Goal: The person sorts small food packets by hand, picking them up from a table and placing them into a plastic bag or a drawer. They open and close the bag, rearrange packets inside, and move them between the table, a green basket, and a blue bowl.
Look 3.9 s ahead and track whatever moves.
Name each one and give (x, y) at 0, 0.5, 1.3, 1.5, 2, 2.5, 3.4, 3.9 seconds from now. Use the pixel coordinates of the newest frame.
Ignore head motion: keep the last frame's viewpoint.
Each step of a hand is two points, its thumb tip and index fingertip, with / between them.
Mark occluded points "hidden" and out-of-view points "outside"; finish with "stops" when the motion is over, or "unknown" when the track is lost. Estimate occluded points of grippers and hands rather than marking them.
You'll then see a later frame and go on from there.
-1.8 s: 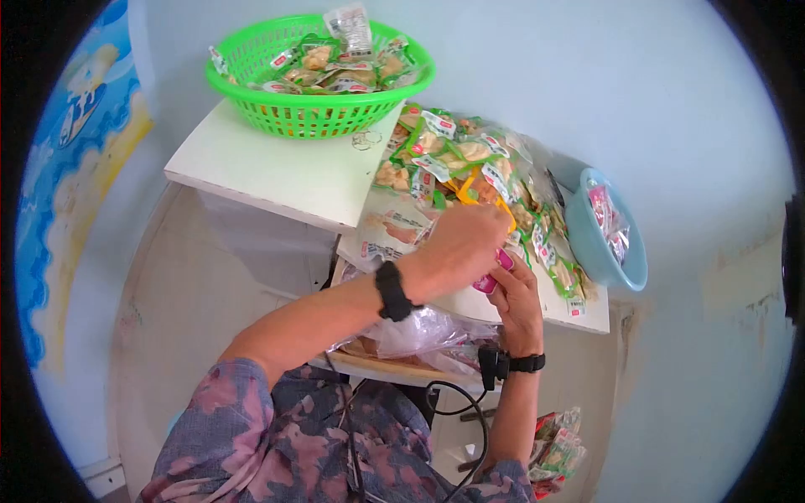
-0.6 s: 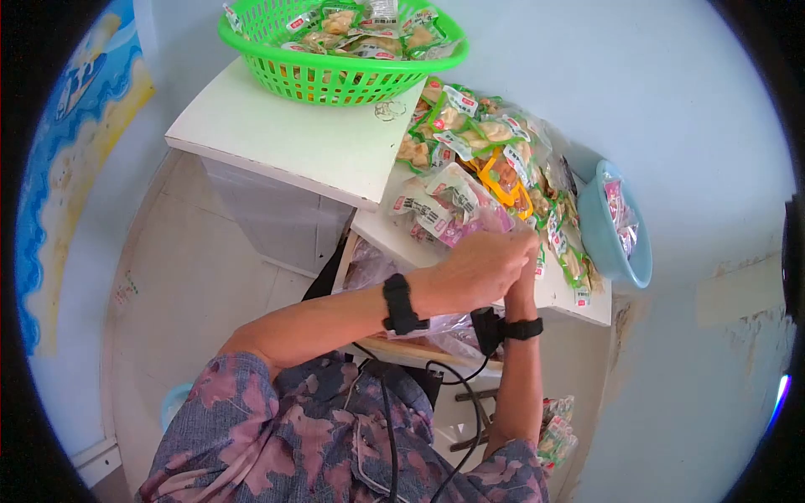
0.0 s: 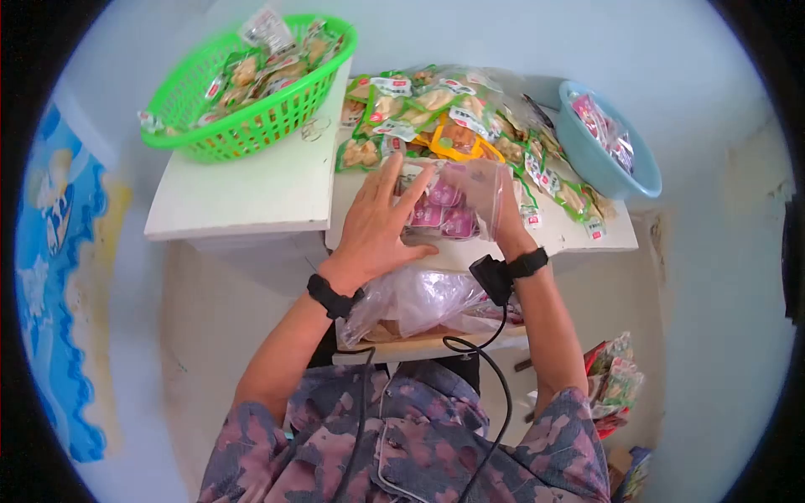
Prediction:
clear zip bag of pink snack packets: (447, 201) (450, 175) (466, 186) (463, 172) (469, 187) (459, 194) (453, 181) (449, 167)
pink and white snack packet: (447, 214) hidden hidden hidden hidden hidden (485, 188) (609, 106)
left hand: (428, 248)/(428, 165) (425, 207)/(412, 156) (442, 243)/(439, 191) (435, 229)/(433, 195) (427, 227)/(435, 191) (426, 223)/(424, 184) (418, 221)/(417, 182) (419, 215)/(415, 186)
right hand: (448, 172)/(455, 183) (479, 211)/(482, 197) (460, 224)/(470, 191) (525, 206)/(534, 183) (525, 191)/(516, 179) (513, 212)/(497, 187) (508, 196)/(504, 192) (652, 135)/(646, 148)

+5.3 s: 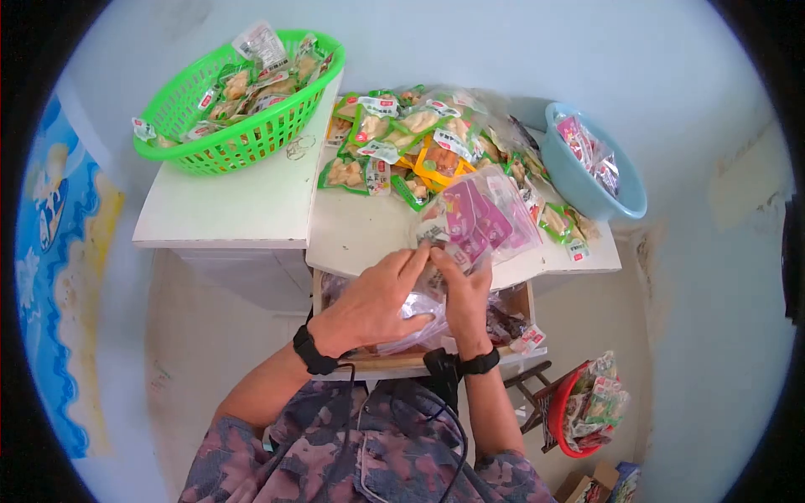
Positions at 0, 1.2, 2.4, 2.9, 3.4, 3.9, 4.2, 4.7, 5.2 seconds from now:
clear zip bag of pink snack packets: (474, 221) (434, 233) (412, 195) (414, 204) (437, 162) (417, 202) (439, 219) (435, 207) (423, 207)
left hand: (426, 313)/(431, 251) (413, 277)/(404, 211) (414, 250)/(412, 228) (427, 233)/(419, 212) (440, 194)/(433, 171) (418, 255)/(408, 240) (433, 261)/(429, 239) (402, 178)/(406, 172) (390, 160)/(397, 154)
right hand: (434, 253)/(451, 233) (436, 270)/(444, 226) (449, 233)/(445, 224) (483, 217)/(463, 210) (435, 248)/(472, 205) (437, 257)/(458, 228) (474, 238)/(493, 199) (488, 177)/(480, 164) (490, 161)/(479, 157)

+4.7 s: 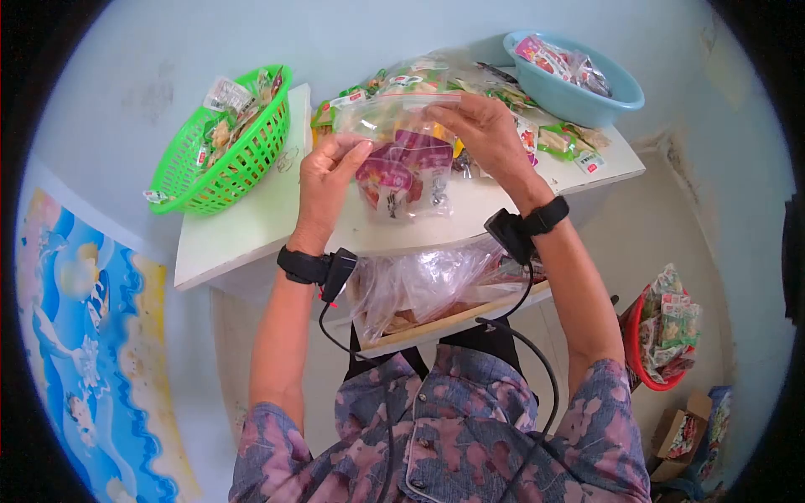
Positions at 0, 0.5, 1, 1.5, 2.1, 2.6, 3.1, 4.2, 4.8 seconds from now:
clear zip bag of pink snack packets: (402, 158) (390, 162) (385, 152) (385, 157) (390, 148) (407, 142) (419, 167) (389, 169) (395, 167)
left hand: (363, 146)/(367, 140) (344, 135)/(353, 128) (331, 115)/(339, 103) (315, 117)/(330, 110) (394, 174)/(315, 120) (406, 204)/(348, 151) (403, 220)/(375, 172) (399, 215)/(340, 162) (404, 215)/(376, 178)
right hand: (435, 111)/(425, 105) (427, 97)/(420, 99) (432, 90)/(422, 94) (423, 98)/(416, 98) (428, 93)/(422, 94) (446, 164)/(463, 119) (442, 109)/(441, 72) (368, 154)/(372, 147) (387, 138)/(389, 133)

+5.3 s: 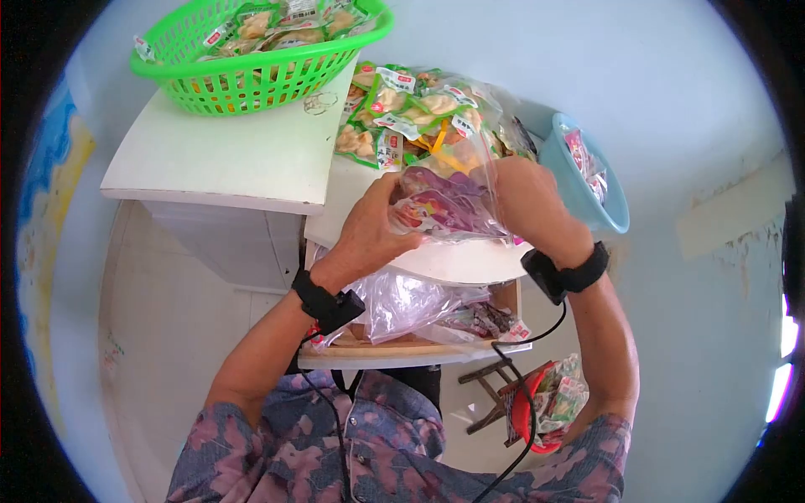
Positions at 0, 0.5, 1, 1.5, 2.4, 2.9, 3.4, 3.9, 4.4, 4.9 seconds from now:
clear zip bag of pink snack packets: (449, 195) (452, 196) (450, 196) (458, 199) (477, 197) (474, 194) (491, 190) (492, 203) (500, 205) (493, 197)
left hand: (422, 237)/(410, 185) (421, 238)/(411, 187) (426, 238)/(414, 189) (434, 243)/(416, 177) (454, 220)/(449, 188) (453, 181)/(460, 154) (475, 139)/(480, 141) (477, 122)/(479, 119) (538, 156)/(557, 120) (509, 137)/(495, 125)
right hand: (492, 188)/(491, 186) (482, 187)/(481, 185) (495, 193)/(498, 193) (510, 240)/(519, 212) (504, 215)/(517, 184) (541, 172)/(542, 150) (570, 161)/(568, 141) (557, 183)/(555, 169) (566, 174)/(565, 170) (568, 175)/(567, 171)

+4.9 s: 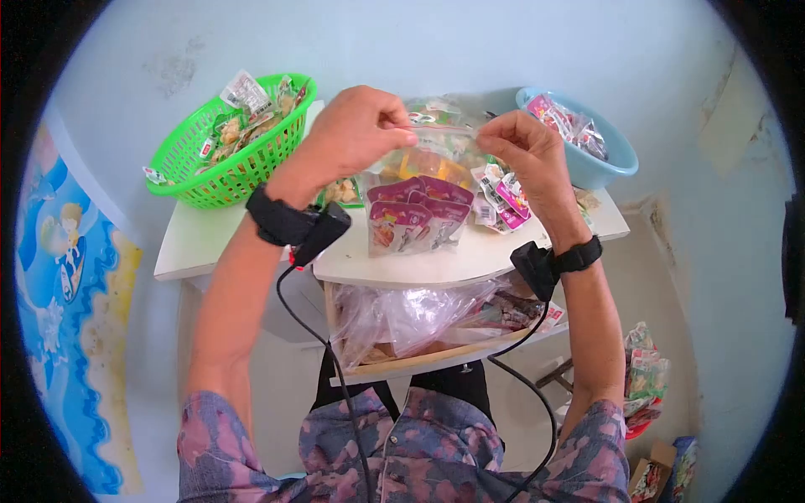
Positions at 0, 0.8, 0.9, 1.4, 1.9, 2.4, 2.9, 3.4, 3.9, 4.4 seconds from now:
clear zip bag of pink snack packets: (421, 191) (415, 190) (416, 192) (416, 197) (414, 193) (406, 199) (409, 200) (411, 193) (414, 209) (427, 224)
left hand: (408, 137)/(397, 134) (389, 137)/(382, 138) (391, 140)/(383, 140) (440, 140)/(427, 130) (376, 155)/(358, 131) (369, 181)/(383, 183) (369, 179)/(383, 183) (372, 176)/(377, 170) (372, 184)/(340, 133) (418, 237)/(419, 191)
right hand: (483, 139)/(483, 137) (484, 137)/(487, 128) (493, 140)/(494, 133) (487, 136)/(488, 132) (485, 134)/(482, 133) (441, 204)/(439, 169) (448, 192)/(444, 185) (455, 175)/(450, 181) (453, 187)/(461, 159) (454, 193)/(446, 191)

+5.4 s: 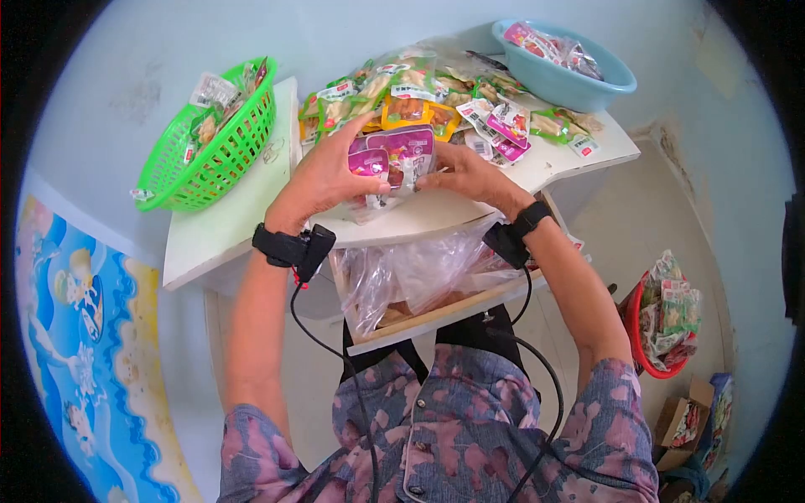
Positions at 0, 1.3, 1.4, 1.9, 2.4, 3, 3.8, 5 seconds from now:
clear zip bag of pink snack packets: (391, 163) (385, 164) (382, 163) (385, 168) (395, 180) (487, 39) (561, 50) (580, 35)
left hand: (387, 189)/(373, 117) (385, 204)/(375, 180) (381, 199)/(372, 178) (377, 192)/(375, 169) (387, 210)/(386, 175) (480, 37)/(466, 31) (589, 53)/(576, 51) (417, 141)/(418, 135)
right hand: (417, 184)/(407, 153) (406, 192)/(408, 145) (406, 190)/(406, 154) (409, 188)/(406, 164) (422, 197)/(420, 178) (469, 176)/(452, 181) (474, 218)/(465, 199) (464, 213)/(452, 200)

